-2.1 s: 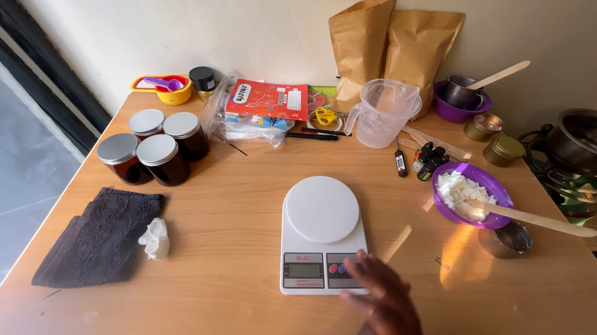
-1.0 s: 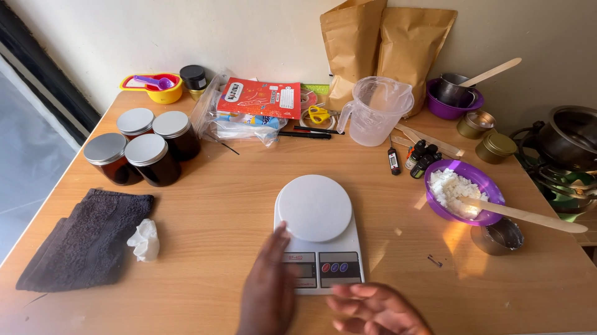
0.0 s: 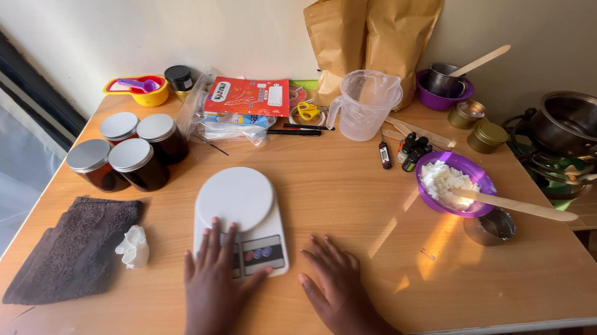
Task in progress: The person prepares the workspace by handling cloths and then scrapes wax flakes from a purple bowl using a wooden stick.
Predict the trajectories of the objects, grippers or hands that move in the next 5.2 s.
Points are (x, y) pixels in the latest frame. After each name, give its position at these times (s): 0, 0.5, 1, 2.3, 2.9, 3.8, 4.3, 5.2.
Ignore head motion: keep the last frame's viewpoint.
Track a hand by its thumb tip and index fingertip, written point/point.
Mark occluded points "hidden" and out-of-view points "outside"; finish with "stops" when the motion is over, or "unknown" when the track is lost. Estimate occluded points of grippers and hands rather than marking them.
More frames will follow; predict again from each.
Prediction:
white digital kitchen scale: (239, 224) (204, 213) stops
purple bowl of wax flakes: (455, 184) (455, 184) (455, 184) (323, 199) (326, 198) stops
flat wooden stick: (514, 205) (514, 205) (514, 205) (359, 178) (358, 172) (347, 174) (342, 175) (355, 178)
left hand: (270, 269)/(234, 222) (216, 243)/(213, 221) (226, 255)/(235, 242) (276, 167)/(295, 166) (295, 178)/(307, 172) (297, 180)/(310, 177) stops
right hand: (304, 278)/(302, 253) (318, 268)/(318, 249) (462, 209)/(444, 205) (358, 183)/(366, 183) (381, 170)/(384, 153) (377, 177)/(388, 161) (372, 187)/(380, 171) (388, 187)/(389, 180)

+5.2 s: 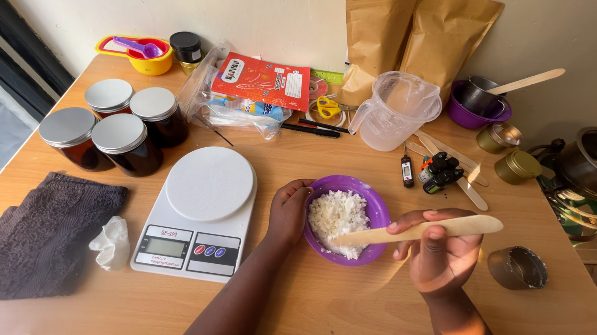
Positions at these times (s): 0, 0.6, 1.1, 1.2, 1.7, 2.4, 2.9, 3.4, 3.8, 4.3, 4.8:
flat wooden stick: (417, 231) (412, 236) (435, 219) (428, 218) (413, 204) (425, 201) (429, 200) (409, 211) (406, 222) (387, 210) (418, 210)
right hand: (433, 229)/(431, 216) (420, 238)/(407, 230) (453, 221)/(444, 205) (440, 218)/(435, 204) (432, 195)/(423, 192) (449, 189)/(444, 187) (458, 194)/(446, 188) (448, 216)/(423, 211) (446, 226)/(421, 220) (415, 219)/(395, 203) (451, 221)/(430, 202)

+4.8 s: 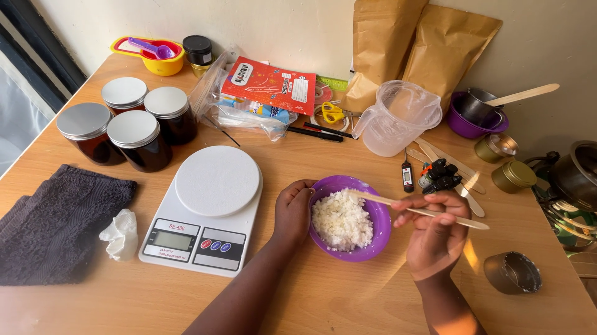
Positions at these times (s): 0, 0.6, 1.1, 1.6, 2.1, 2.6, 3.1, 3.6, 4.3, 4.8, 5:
flat wooden stick: (418, 209) (439, 213) (415, 206) (413, 203) (420, 201) (423, 204) (436, 215) (414, 222) (412, 215) (408, 216) (443, 212)
right hand: (449, 219)/(429, 203) (475, 210)/(459, 205) (433, 195)/(416, 199) (437, 189)/(420, 191) (455, 188)/(434, 187) (470, 196)/(440, 192) (492, 208)/(459, 195) (436, 217)/(419, 207) (425, 215)/(425, 196) (414, 217)/(412, 195) (463, 215)/(462, 184)

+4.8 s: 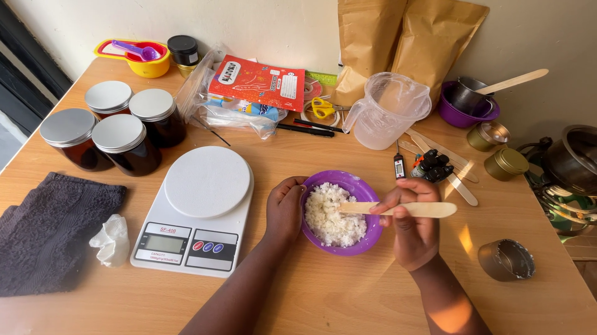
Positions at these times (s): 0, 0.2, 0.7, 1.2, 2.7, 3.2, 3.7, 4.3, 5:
flat wooden stick: (397, 208) (432, 203) (404, 211) (390, 212) (411, 207) (379, 211) (410, 203) (409, 206) (404, 202)
right hand: (403, 209)/(401, 187) (450, 205)/(450, 174) (406, 203)/(407, 185) (384, 208)/(387, 200) (415, 201)/(412, 203) (386, 207)/(385, 195) (419, 206)/(404, 196) (420, 205)/(397, 199) (409, 198)/(399, 197)

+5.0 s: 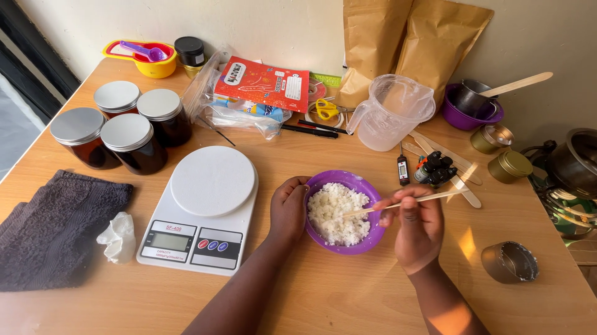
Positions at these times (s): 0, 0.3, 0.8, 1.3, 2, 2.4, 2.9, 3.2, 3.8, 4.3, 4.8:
flat wooden stick: (407, 202) (423, 194) (388, 192) (421, 214) (419, 203) (402, 200) (408, 194) (407, 194) (414, 187) (391, 220) (395, 225)
right hand: (413, 199)/(402, 198) (434, 189)/(422, 190) (399, 187)/(387, 189) (419, 215)/(409, 207) (425, 199)/(408, 192) (409, 194)/(392, 179) (421, 182)/(398, 180) (423, 183)/(401, 180) (436, 187)/(408, 181) (393, 217)/(382, 194) (395, 222)/(394, 197)

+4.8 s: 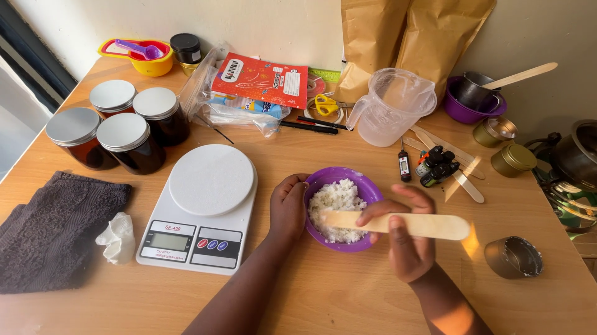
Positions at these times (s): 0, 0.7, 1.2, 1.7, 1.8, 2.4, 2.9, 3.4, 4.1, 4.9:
flat wooden stick: (395, 222) (411, 213) (374, 222) (422, 202) (416, 196) (419, 198) (394, 199) (400, 206) (413, 207) (415, 202)
right hand: (395, 220)/(394, 194) (410, 208)/(406, 188) (365, 225)/(368, 212) (418, 199)/(426, 188) (420, 195)/(427, 185) (424, 194)/(424, 185) (388, 196)/(395, 195) (389, 203)/(396, 203) (416, 210)/(407, 196) (420, 201)/(410, 194)

